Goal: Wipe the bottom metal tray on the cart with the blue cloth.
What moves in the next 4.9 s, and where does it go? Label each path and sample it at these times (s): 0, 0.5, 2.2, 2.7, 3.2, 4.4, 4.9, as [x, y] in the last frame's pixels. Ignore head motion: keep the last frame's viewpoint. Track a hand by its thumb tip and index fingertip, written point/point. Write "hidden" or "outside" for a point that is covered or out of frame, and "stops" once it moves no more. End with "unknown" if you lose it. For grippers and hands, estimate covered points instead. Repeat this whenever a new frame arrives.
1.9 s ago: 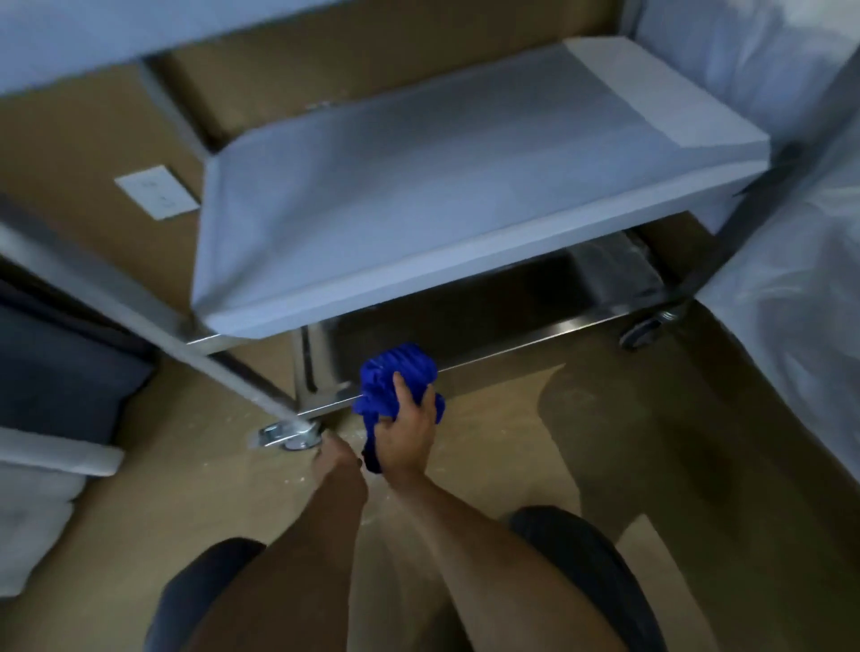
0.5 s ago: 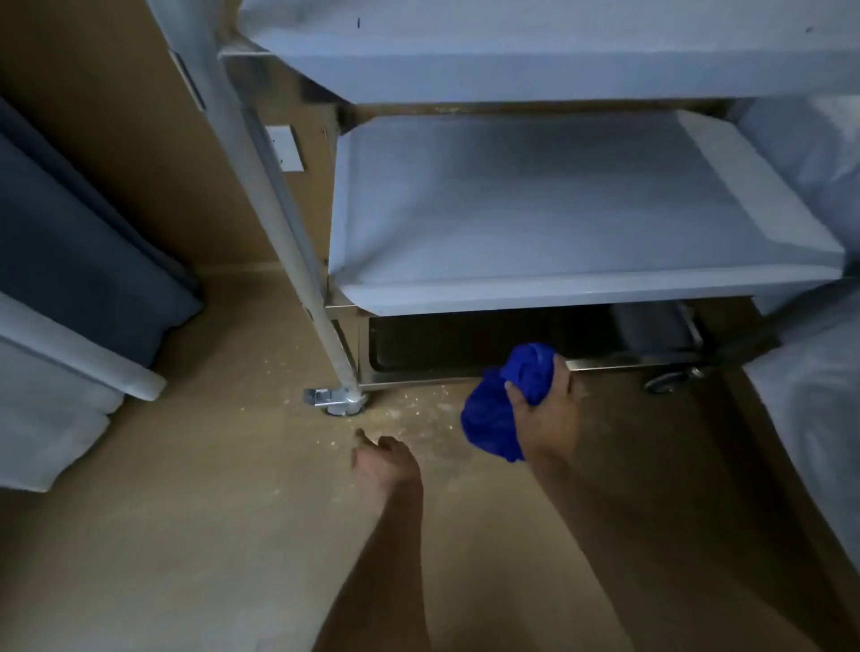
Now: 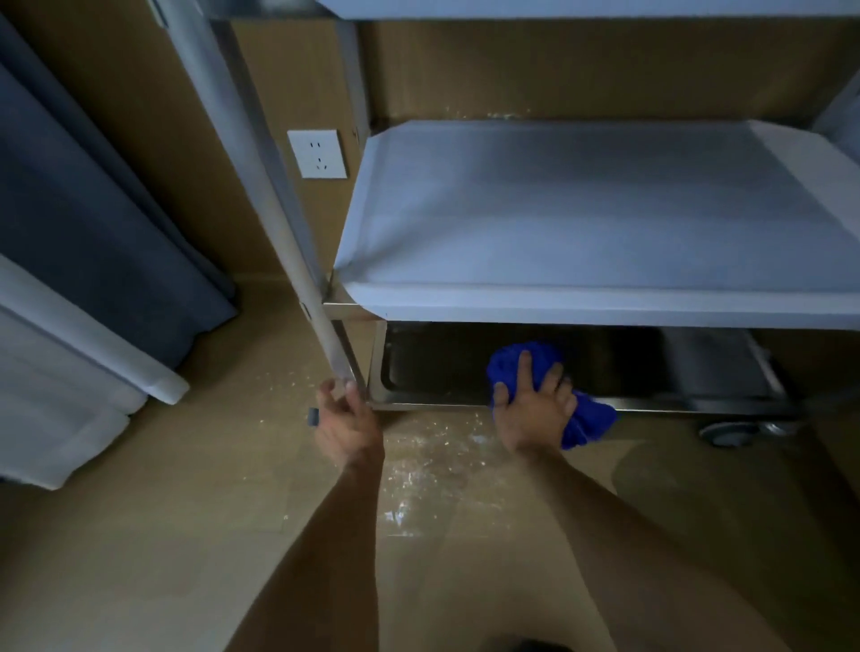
blue cloth: [544, 386] [430, 430] [569, 402] [760, 384] [466, 381] [674, 396] [470, 514]
right hand: [504, 382]/[529, 355] [412, 484]/[405, 416] [589, 414]/[600, 373] [736, 375]/[771, 370] [421, 411]/[435, 358] [628, 417]/[649, 365] [489, 493]/[469, 478]

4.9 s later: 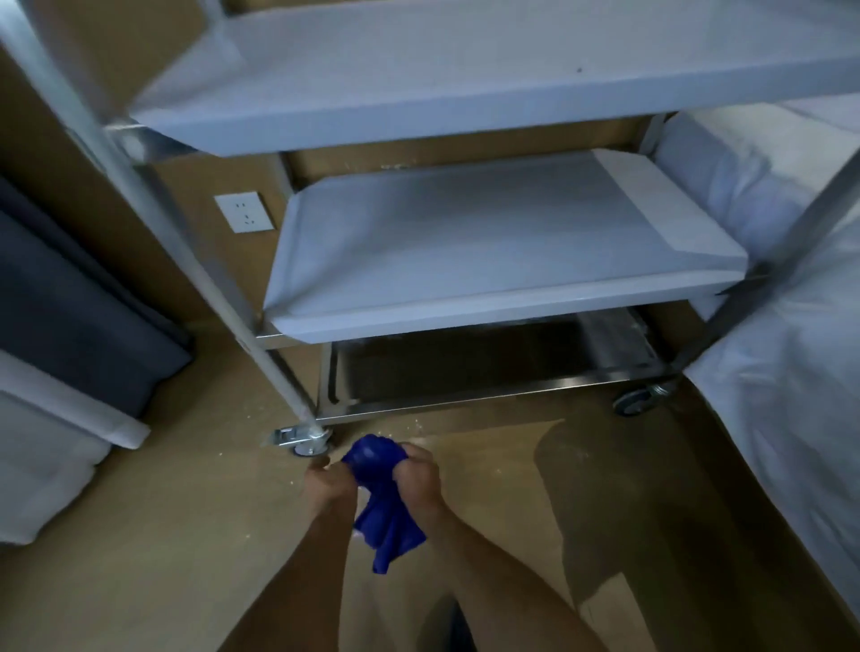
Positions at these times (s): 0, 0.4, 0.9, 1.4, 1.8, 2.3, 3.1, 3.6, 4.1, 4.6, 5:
blue cloth: [380, 495] [388, 492] [45, 545] hidden hidden outside outside [558, 425] stops
three-tier metal cart: [490, 242] [490, 242] [490, 242] [490, 242] [490, 242] [490, 242] [490, 242] [529, 179] [512, 207] [506, 243] [477, 284]
left hand: [344, 471]/[337, 465] [368, 444]/[364, 449] unknown
right hand: [393, 475]/[377, 465] [411, 439]/[382, 460] [201, 554]/[232, 463] unknown

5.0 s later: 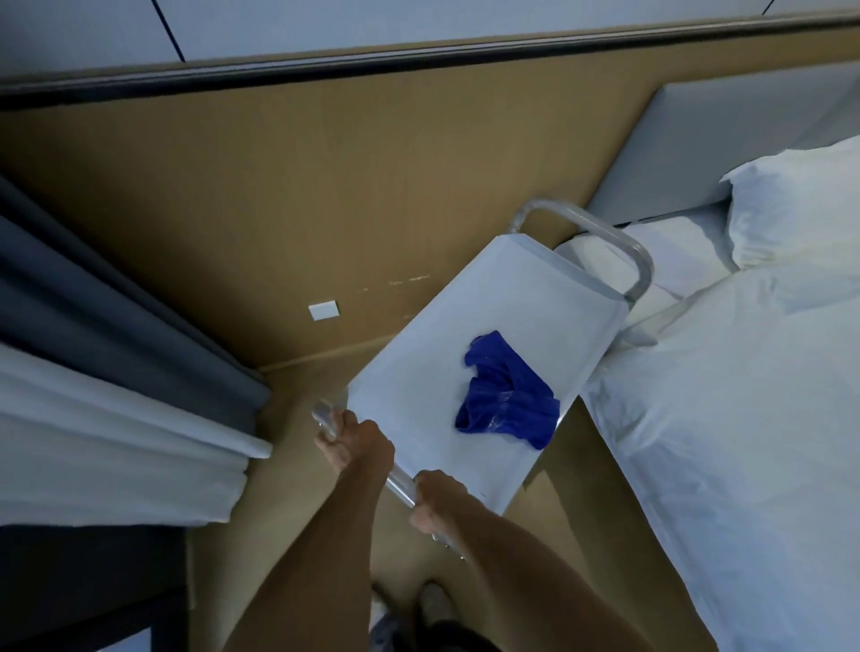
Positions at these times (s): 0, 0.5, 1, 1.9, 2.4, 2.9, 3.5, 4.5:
blue cloth: [505, 393] [505, 393] [505, 393] [505, 393] [505, 393] [505, 393] [505, 393] [442, 251]
three-tier metal cart: [486, 374] [469, 409] [429, 427] [422, 420] [422, 405] [423, 360] [416, 326] [432, 335]
left hand: [378, 442]/[371, 433] [399, 579]/[390, 569] outside [458, 605]/[445, 587] [399, 492]/[385, 508] [412, 425]/[401, 433] [415, 377]/[401, 390] [424, 270]/[431, 269]
right hand: [420, 516]/[419, 492] [459, 617]/[457, 595] [521, 645]/[516, 627] [571, 547]/[560, 517] [499, 459]/[530, 441] [498, 398]/[533, 376] [495, 346]/[519, 335] [447, 268]/[462, 251]

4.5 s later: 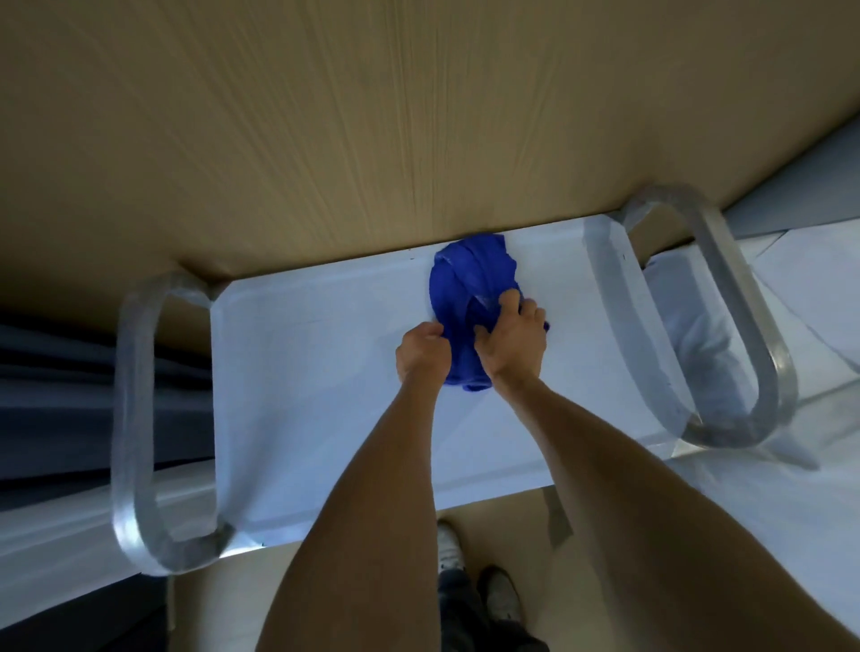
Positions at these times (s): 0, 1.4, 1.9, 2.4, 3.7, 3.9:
blue cloth: [473, 302] outside [427, 628] outside outside outside
left hand: [437, 339]/[450, 333] outside [407, 558]/[416, 562] [340, 573]/[336, 556] [364, 556]/[350, 543] [312, 562]/[277, 556]
right hand: [479, 329]/[509, 299] outside [427, 547]/[427, 551] [368, 559]/[373, 559] [408, 548]/[417, 525] [344, 560]/[349, 531]

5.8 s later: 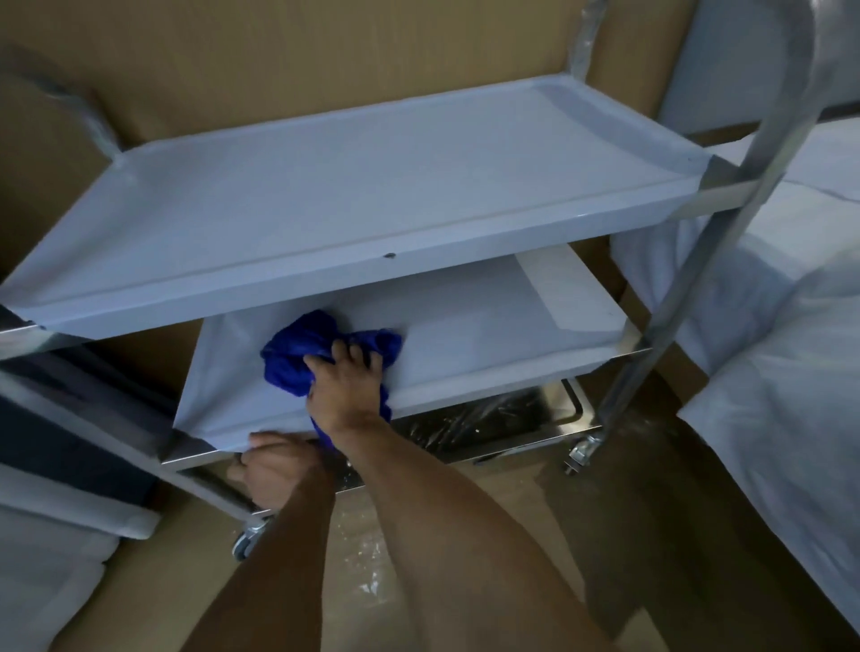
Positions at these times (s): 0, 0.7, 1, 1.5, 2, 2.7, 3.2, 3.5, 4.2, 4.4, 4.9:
blue cloth: [322, 360] [506, 361] [426, 377] [200, 407] [305, 402] [648, 331] [418, 382] [458, 370] [207, 400] [314, 383] [632, 314]
left hand: [258, 441]/[259, 458] [269, 441]/[238, 439] [197, 478]/[143, 484] [136, 458]/[153, 448] [122, 460]/[133, 469] [306, 426]/[299, 442] [286, 447]/[288, 462] [218, 457]/[149, 479] [141, 452]/[147, 450] [178, 480]/[176, 501] [314, 435]/[339, 443]
right hand: [321, 398]/[317, 369] [470, 395]/[492, 346] [416, 415]/[417, 361] [200, 466]/[171, 414] [308, 449]/[298, 391] [618, 356]/[659, 336] [396, 429]/[410, 392] [452, 369]/[471, 354] [203, 423]/[214, 408] [307, 386]/[316, 371] [621, 316]/[635, 304]

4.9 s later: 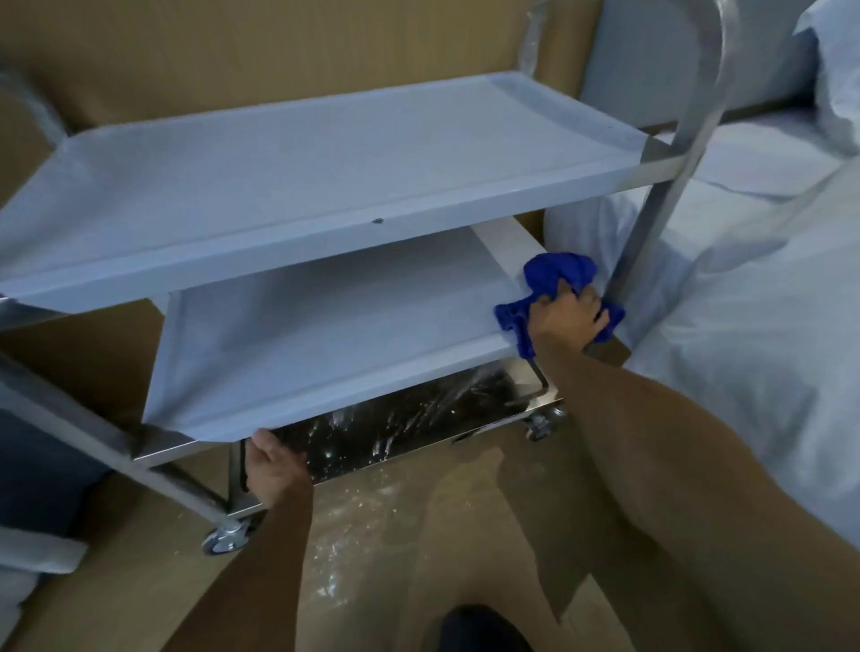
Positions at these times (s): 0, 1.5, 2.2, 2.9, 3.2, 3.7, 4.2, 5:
blue cloth: [558, 296] [506, 393] [241, 478] [320, 448] [246, 472] [384, 429] [279, 469] [253, 464]
left hand: [253, 431]/[281, 439] [230, 516]/[192, 515] [161, 509]/[159, 514] [207, 494]/[209, 507] [200, 495]/[198, 510] [211, 491]/[213, 504] [204, 496]/[206, 509] [198, 498]/[207, 503]
right hand: [548, 298]/[561, 287] [486, 406]/[503, 388] [221, 514]/[219, 474] [301, 473]/[307, 442] [239, 512]/[240, 475] [358, 454]/[379, 421] [293, 513]/[277, 473] [237, 515]/[238, 475]

